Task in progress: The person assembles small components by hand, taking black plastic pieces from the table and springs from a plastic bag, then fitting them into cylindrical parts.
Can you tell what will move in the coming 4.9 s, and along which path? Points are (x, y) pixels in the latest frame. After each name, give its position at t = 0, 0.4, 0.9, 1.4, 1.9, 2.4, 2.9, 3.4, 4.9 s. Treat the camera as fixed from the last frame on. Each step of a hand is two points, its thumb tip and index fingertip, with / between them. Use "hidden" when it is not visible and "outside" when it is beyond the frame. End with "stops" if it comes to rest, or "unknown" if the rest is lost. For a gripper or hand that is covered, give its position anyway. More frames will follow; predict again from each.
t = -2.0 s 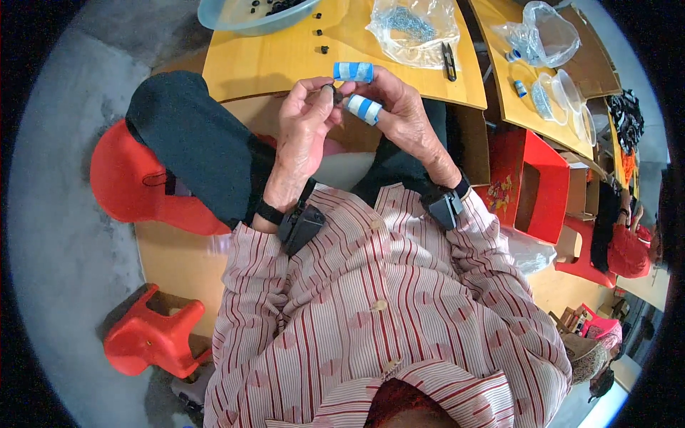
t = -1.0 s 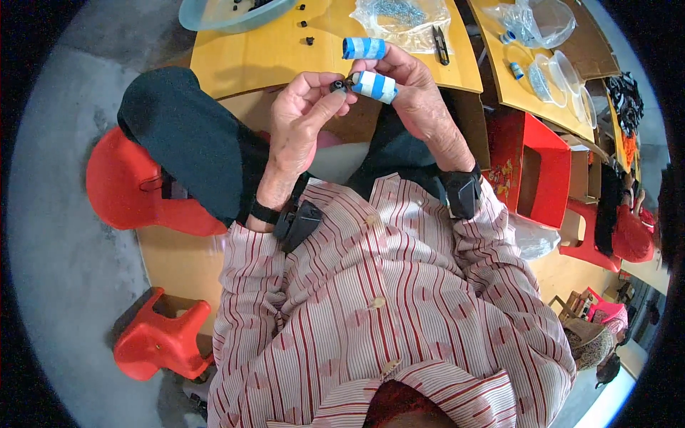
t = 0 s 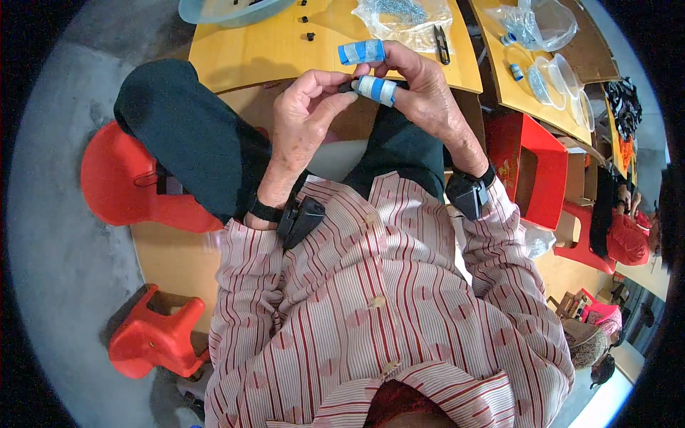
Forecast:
small black cylindrical plastic part: (346, 87) (348, 89) (349, 90) (350, 96) (350, 97) (353, 105) (356, 96) (353, 94) (362, 102)
left hand: (350, 97)/(348, 78) (350, 99)/(348, 83) (348, 100)/(345, 85) (349, 102)/(344, 89) (348, 101)/(345, 89) (357, 109)/(349, 100) (355, 100)/(348, 90) (350, 94)/(350, 90) (349, 99)/(356, 100)
right hand: (362, 87)/(354, 58) (366, 89)/(352, 63) (366, 93)/(355, 70) (366, 98)/(352, 70) (370, 95)/(351, 65) (369, 103)/(356, 84) (374, 99)/(369, 69) (374, 109)/(356, 76) (369, 118)/(373, 96)

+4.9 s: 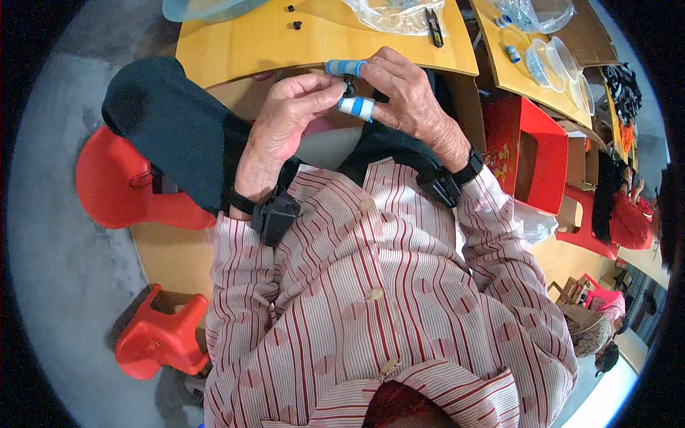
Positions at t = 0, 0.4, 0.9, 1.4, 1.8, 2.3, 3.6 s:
small black cylindrical plastic part: (349, 89) (347, 90) (345, 91) (348, 90) (343, 87) (347, 98) (352, 107)
left hand: (335, 87)/(343, 87) (335, 84)/(343, 82) (335, 83)/(343, 82) (339, 84)/(349, 79) (336, 84)/(345, 84) (344, 95)/(350, 93) (341, 101)/(351, 107)
right hand: (357, 105)/(360, 83) (356, 104)/(347, 70) (356, 103)/(350, 74) (356, 104)/(348, 69) (370, 78)/(355, 53) (358, 88)/(348, 68) (359, 100)/(345, 83)

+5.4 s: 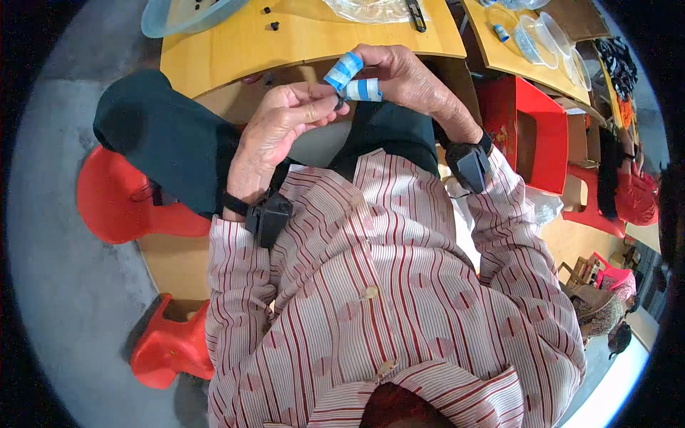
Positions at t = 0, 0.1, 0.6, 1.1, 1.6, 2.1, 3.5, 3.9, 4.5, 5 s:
small black cylindrical plastic part: (340, 102) (339, 102) (335, 97) (342, 85) (346, 89) (354, 92) (355, 93) (353, 88) (349, 94) (354, 90)
left hand: (329, 102)/(337, 98) (329, 103)/(336, 99) (326, 93)/(332, 90) (334, 78)/(340, 75) (341, 83)/(346, 80) (347, 89)/(350, 85) (346, 88)/(350, 90) (335, 79)/(340, 80) (367, 132)/(361, 61) (346, 91)/(344, 83)
right hand: (351, 94)/(333, 78) (351, 93)/(334, 78) (348, 95)/(336, 69) (353, 101)/(346, 64) (361, 103)/(351, 68) (363, 108)/(351, 72) (361, 104)/(356, 82) (356, 102)/(357, 76) (352, 111)/(357, 83) (360, 100)/(352, 67)

